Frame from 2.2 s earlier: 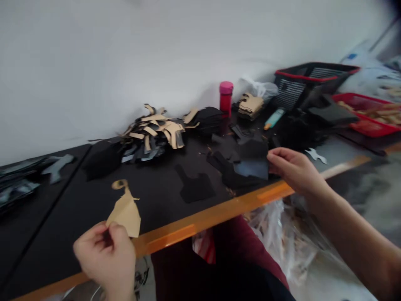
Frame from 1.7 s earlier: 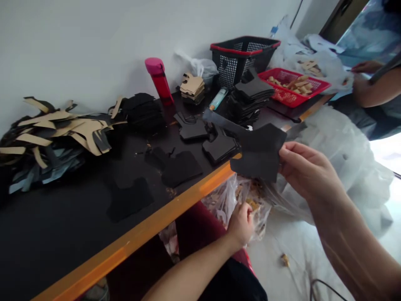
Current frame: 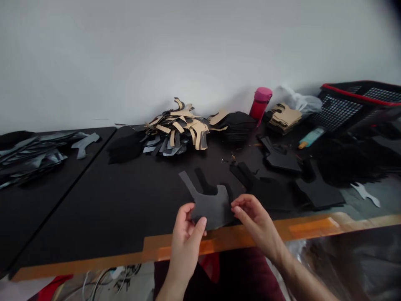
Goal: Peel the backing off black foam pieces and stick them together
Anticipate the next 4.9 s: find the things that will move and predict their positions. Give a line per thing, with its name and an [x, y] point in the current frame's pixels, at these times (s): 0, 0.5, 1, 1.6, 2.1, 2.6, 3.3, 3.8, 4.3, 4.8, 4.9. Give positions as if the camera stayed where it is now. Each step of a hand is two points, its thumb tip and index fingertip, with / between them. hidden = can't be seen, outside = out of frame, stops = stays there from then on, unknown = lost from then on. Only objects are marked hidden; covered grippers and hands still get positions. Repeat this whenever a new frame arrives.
dark grey foam piece: [210, 207] [218, 200] [219, 197] [219, 195] [219, 195] [218, 197] [218, 197] [219, 197] stops
left hand: [203, 216]/[196, 207] [206, 206]/[202, 195] [208, 201]/[210, 192] [208, 199]/[210, 192] [209, 199]/[210, 191] [207, 199]/[210, 192] [209, 200]/[209, 192] [210, 200]/[207, 188] [208, 199]/[202, 190] stops
right hand: [236, 208]/[237, 205] [236, 203]/[234, 200] [234, 198]/[226, 194] [234, 197]/[225, 193] [233, 197]/[225, 193] [232, 198]/[225, 194] [227, 201]/[225, 195] [226, 203]/[226, 194] [228, 203]/[227, 196] [201, 173]/[197, 167] [199, 173]/[196, 168]

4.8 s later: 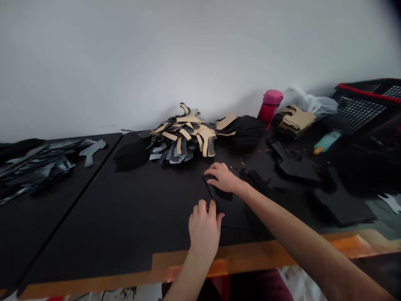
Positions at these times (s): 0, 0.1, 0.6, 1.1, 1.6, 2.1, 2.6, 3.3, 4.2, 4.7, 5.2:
dark grey foam piece: [231, 212] [230, 213] [229, 211] [225, 210] [231, 214] [234, 211] [313, 173] [301, 167] stops
black fabric cutout: [231, 213] [231, 213] [229, 212] [225, 211] [232, 216] [237, 213] [313, 174] hidden hidden hidden hidden
black fabric cutout: [284, 202] [284, 202] [284, 202] [284, 202] [284, 202] [284, 202] [284, 202] [274, 201] [237, 217] [219, 215] [219, 215]
dark grey foam piece: hidden hidden hidden hidden hidden hidden hidden hidden hidden [227, 126] [233, 114]
left hand: [217, 213]/[213, 202] [218, 213]/[213, 202] [218, 213]/[216, 201] [217, 211]/[215, 206] [211, 212]/[218, 209] [237, 225]/[221, 210] [236, 222]/[225, 214] [233, 225]/[233, 220] [225, 220]/[221, 206] unknown
right hand: [210, 182]/[205, 175] [208, 181]/[204, 175] [206, 179]/[206, 176] [207, 170]/[207, 165] [240, 208]/[236, 198] [248, 224]/[248, 192] [339, 181]/[336, 165] [273, 198]/[272, 187] [228, 199]/[224, 194] [217, 127]/[219, 125] [238, 106]/[236, 106]

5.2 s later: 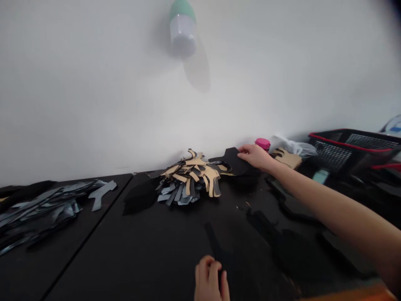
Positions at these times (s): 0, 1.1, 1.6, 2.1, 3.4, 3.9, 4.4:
dark grey foam piece: [234, 161] [250, 276] [230, 277] [231, 281] [195, 292] [226, 283] [255, 274]
tan backing paper: hidden hidden hidden hidden [312, 271] outside hidden
thin tan backing strip: hidden hidden hidden hidden [257, 278] [269, 262] [280, 248]
left hand: [217, 271]/[221, 269] [243, 299]/[227, 289] outside/[211, 296] outside outside/[172, 296] unknown
right hand: [238, 156]/[236, 155] outside outside outside [338, 272]/[338, 271] outside unknown

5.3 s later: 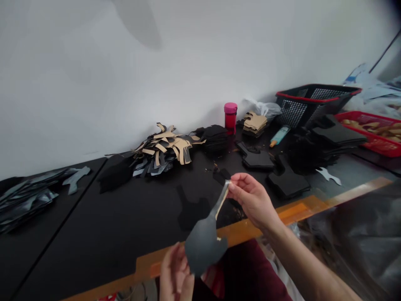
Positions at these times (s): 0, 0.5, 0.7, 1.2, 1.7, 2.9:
dark grey foam piece: [204, 243] [190, 218] [187, 215] [191, 227] [191, 224] [185, 231]
thin tan backing strip: [222, 201] [204, 203] [197, 213] [196, 226] [208, 207] hidden
right hand: [231, 185]/[233, 181] [214, 190]/[216, 185] [203, 205]/[203, 203] [201, 214]/[200, 219] [229, 205]/[231, 207] [195, 208]/[192, 212]

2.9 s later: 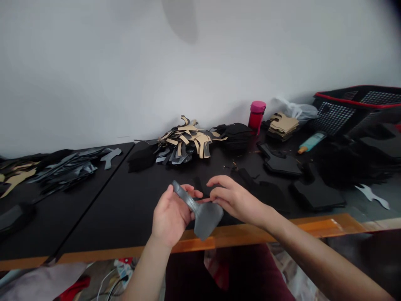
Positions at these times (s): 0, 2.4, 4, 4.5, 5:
dark grey foam piece: [207, 217] [229, 204] hidden hidden [276, 223]
black fabric cutout: hidden hidden [128, 150] [206, 186] [207, 190]
left hand: [175, 186]/[192, 189] [191, 202]/[205, 200] [123, 157]/[120, 158] [223, 199]/[221, 190] [219, 219]/[217, 209]
right hand: [217, 198]/[213, 202] [252, 241]/[245, 224] unknown

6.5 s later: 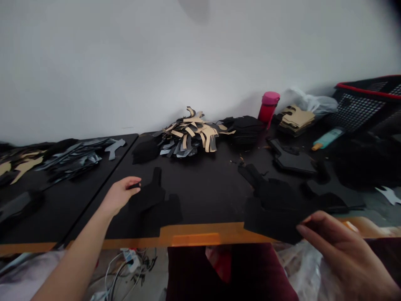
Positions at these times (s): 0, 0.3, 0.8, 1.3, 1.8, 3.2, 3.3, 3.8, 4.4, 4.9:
dark grey foam piece: [274, 220] [264, 213] [228, 207] [217, 210] [215, 207] [215, 208] [215, 209] [215, 208] [215, 211] [216, 207]
black fabric cutout: [148, 195] [195, 207] [205, 209] [207, 200] stops
left hand: [144, 189]/[140, 182] [185, 194]/[186, 187] [196, 217]/[200, 210] [203, 216]/[204, 213] [201, 212]/[203, 206] [201, 210]/[205, 207] [201, 210]/[205, 208] [201, 211]/[205, 210] [192, 208]/[196, 204] [208, 221]/[209, 212]
right hand: [298, 230]/[301, 227] [286, 212]/[286, 207] [241, 197]/[244, 195] [226, 200]/[229, 198] [224, 196]/[224, 196] stops

